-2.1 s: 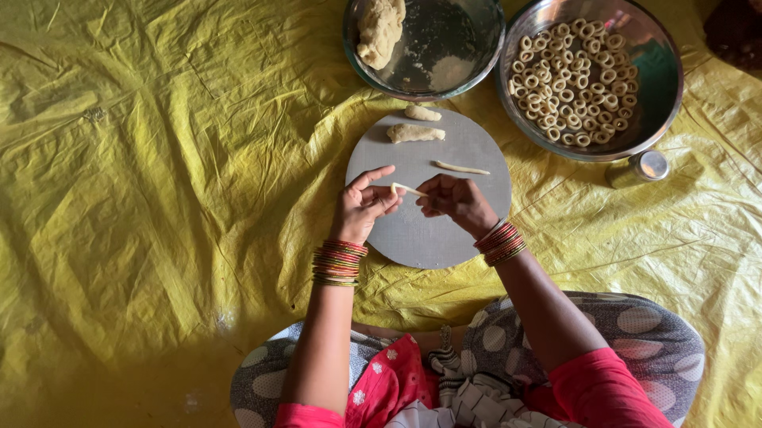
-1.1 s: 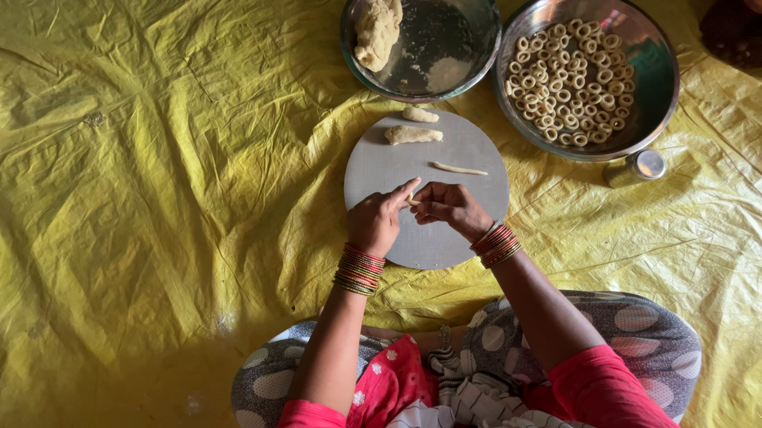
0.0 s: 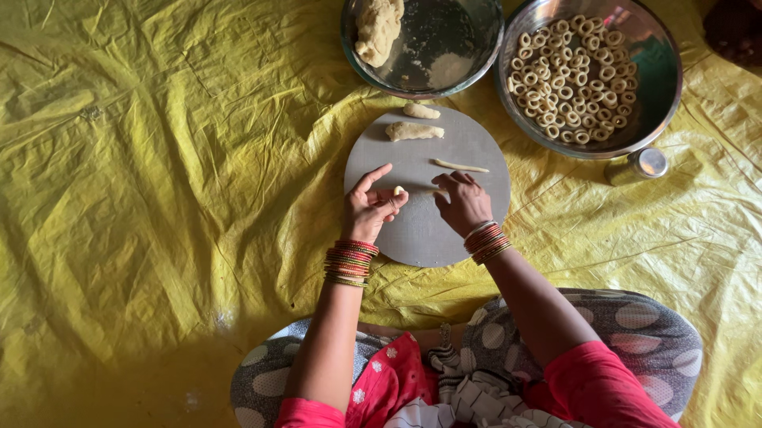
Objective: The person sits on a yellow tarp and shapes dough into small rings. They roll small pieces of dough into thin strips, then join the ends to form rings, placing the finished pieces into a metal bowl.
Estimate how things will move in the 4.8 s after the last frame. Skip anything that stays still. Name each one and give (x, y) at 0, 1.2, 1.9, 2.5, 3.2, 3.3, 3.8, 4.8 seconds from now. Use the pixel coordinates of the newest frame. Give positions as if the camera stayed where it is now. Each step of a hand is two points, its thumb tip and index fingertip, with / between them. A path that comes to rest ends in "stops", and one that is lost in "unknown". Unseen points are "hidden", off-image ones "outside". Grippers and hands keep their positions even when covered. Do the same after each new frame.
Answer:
thin dough strip: (399, 190) (414, 206) (415, 204) hidden hidden hidden hidden hidden
short thin dough strip: hidden hidden hidden (444, 196) (418, 201) (418, 199) (419, 197) (414, 186)
left hand: (406, 195)/(391, 165) (403, 197)/(409, 179) (410, 204)/(408, 183) (406, 194)/(402, 181) (409, 210)/(411, 199) (410, 209)/(415, 198) (407, 201)/(410, 197) (414, 194)/(410, 172)
right hand: (437, 196)/(436, 184) (429, 196)/(415, 198) (432, 198)/(422, 194) (551, 129)/(573, 106) (433, 202)/(430, 197) (436, 201)/(428, 195) (432, 193)/(429, 187) (427, 196)/(425, 190)

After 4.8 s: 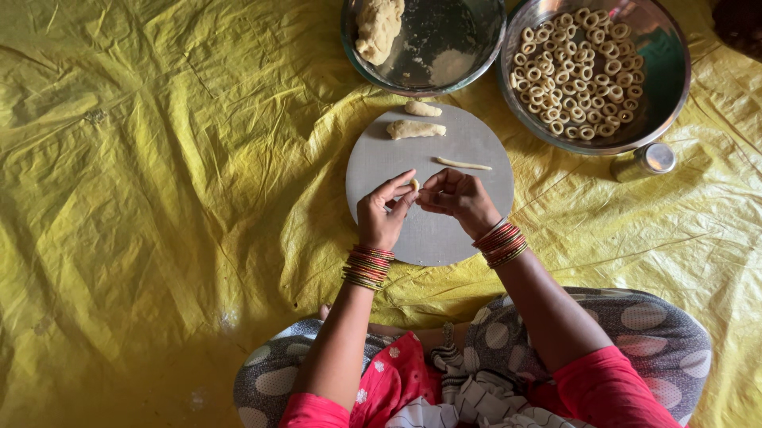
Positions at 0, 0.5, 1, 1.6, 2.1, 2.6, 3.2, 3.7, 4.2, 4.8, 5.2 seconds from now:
short thin dough strip: (414, 185) (414, 189) (414, 193) (413, 199) (408, 201) (410, 200) (416, 206) stops
left hand: (415, 194)/(411, 172) (410, 199)/(427, 176) (411, 198)/(434, 176) (412, 202)/(411, 169) (406, 202)/(404, 177) (413, 200)/(404, 179) (410, 202)/(406, 179) (408, 198)/(410, 182) (413, 204)/(410, 187) (408, 196)/(406, 183) (404, 192)/(408, 179)
right hand: (428, 195)/(426, 190) (433, 192)/(431, 185) (433, 194)/(431, 186) (424, 201)/(420, 196) (430, 198)/(427, 195) (435, 192)/(432, 185) (421, 205)/(414, 195) (434, 193)/(433, 186) (440, 190)/(438, 185) (435, 188)/(450, 192) (426, 187)/(417, 180)

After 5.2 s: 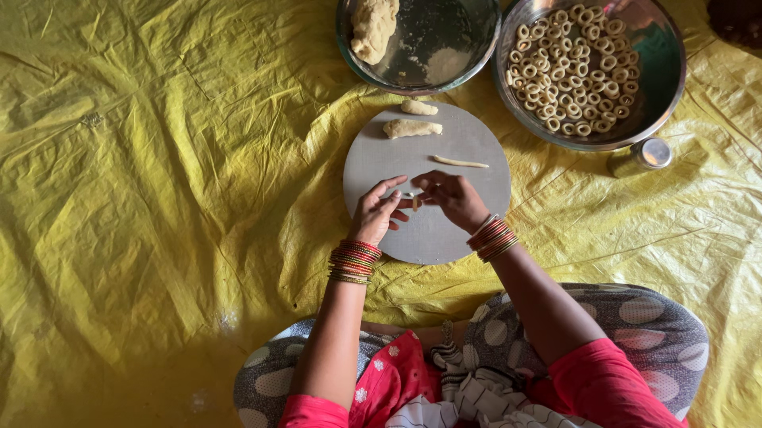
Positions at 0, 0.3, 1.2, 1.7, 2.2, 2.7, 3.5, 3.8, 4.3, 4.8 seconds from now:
long thin dough strip: (460, 163) (460, 163) (460, 163) (448, 174) (431, 186) (414, 199) (408, 185) (408, 190) (411, 193) (410, 203)
left hand: (401, 191)/(405, 179) (402, 194)/(400, 175) (392, 197)/(394, 190) (394, 198)/(394, 193) (392, 195)/(389, 185) (401, 204)/(406, 199) (398, 192)/(394, 178) (404, 195)/(400, 176) (404, 198)/(410, 175) (400, 206)/(411, 174)
right hand: (423, 186)/(414, 179) (418, 200)/(406, 197) (462, 156)/(473, 129) (448, 174)/(450, 173) (432, 184)/(429, 177) (425, 192)/(420, 187) (422, 194)/(413, 187) (416, 205)/(408, 202) (418, 203)/(412, 207) (419, 207)/(411, 208)

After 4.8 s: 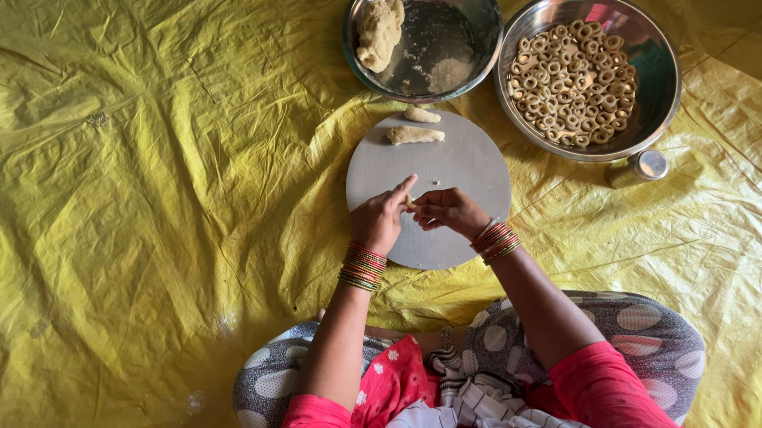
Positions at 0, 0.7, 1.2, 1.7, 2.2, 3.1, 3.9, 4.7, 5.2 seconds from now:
long thin dough strip: (411, 203) (402, 195) (410, 212) (412, 225) (411, 223) (428, 195) (410, 199) (424, 184) hidden
left hand: (401, 205)/(413, 175) (401, 198)/(393, 174) (410, 213)/(410, 196) (399, 213)/(395, 200) (377, 211)/(371, 191) (376, 231)/(363, 205) (367, 212)/(360, 198) stops
right hand: (419, 207)/(411, 209) (441, 184)/(436, 177) (434, 190)/(432, 183) (417, 197)/(416, 191) (410, 225)/(412, 215) (430, 185)/(427, 181) (414, 204)/(410, 195) (426, 182)/(422, 178) (440, 202)/(445, 199)

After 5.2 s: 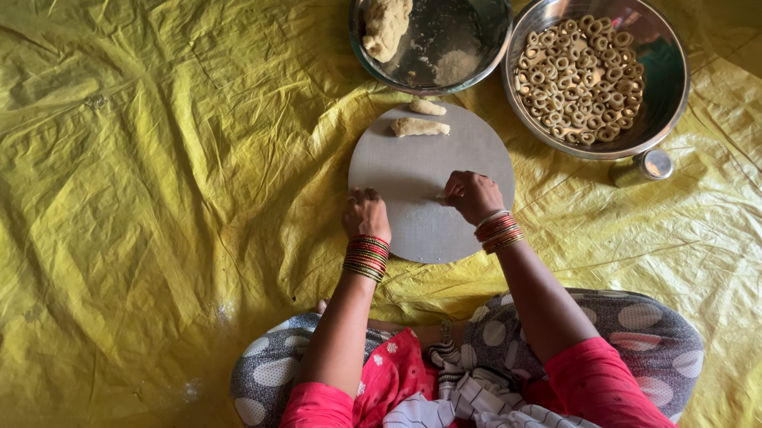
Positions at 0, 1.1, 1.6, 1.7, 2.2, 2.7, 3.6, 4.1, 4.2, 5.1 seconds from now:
long thin dough strip: hidden hidden hidden hidden hidden hidden (465, 192) (461, 210) (461, 210) hidden
left hand: (372, 209)/(363, 196) (366, 186)/(366, 205) (371, 210)/(371, 202) (371, 208)/(370, 193) (370, 211)/(361, 167) (367, 213)/(361, 166) (374, 217)/(368, 174) (370, 216)/(368, 180) (375, 216)/(368, 179) (372, 188)/(363, 193)
right hand: (442, 197)/(447, 194) (426, 177)/(461, 135) (436, 172)/(466, 135) (408, 207)/(422, 164) (403, 214)/(417, 171) (408, 199)/(441, 155) (460, 189)/(479, 186) (462, 191)/(487, 199) (469, 148)/(497, 139) (386, 231)/(404, 181)

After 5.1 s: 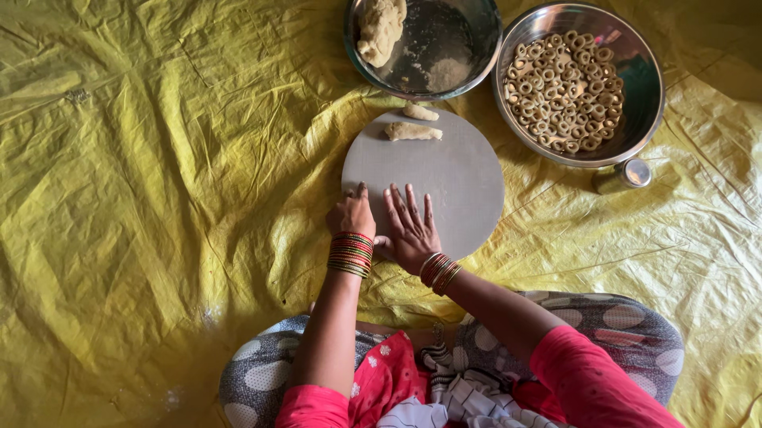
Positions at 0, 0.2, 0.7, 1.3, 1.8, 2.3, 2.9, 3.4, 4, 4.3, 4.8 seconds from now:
left hand: (362, 190)/(353, 195) (361, 208)/(363, 181) (360, 210)/(360, 180) (361, 209)/(362, 174) (360, 212)/(360, 171) (359, 212)/(360, 173) (361, 208)/(362, 176) stops
right hand: (376, 233)/(395, 183) (421, 184)/(459, 143) (410, 188)/(441, 147) (416, 183)/(449, 140) (405, 194)/(435, 150) (429, 181)/(463, 141) (401, 204)/(418, 160) (397, 204)/(417, 161) (393, 206)/(420, 162) (437, 166)/(473, 131) (433, 172)/(471, 135)

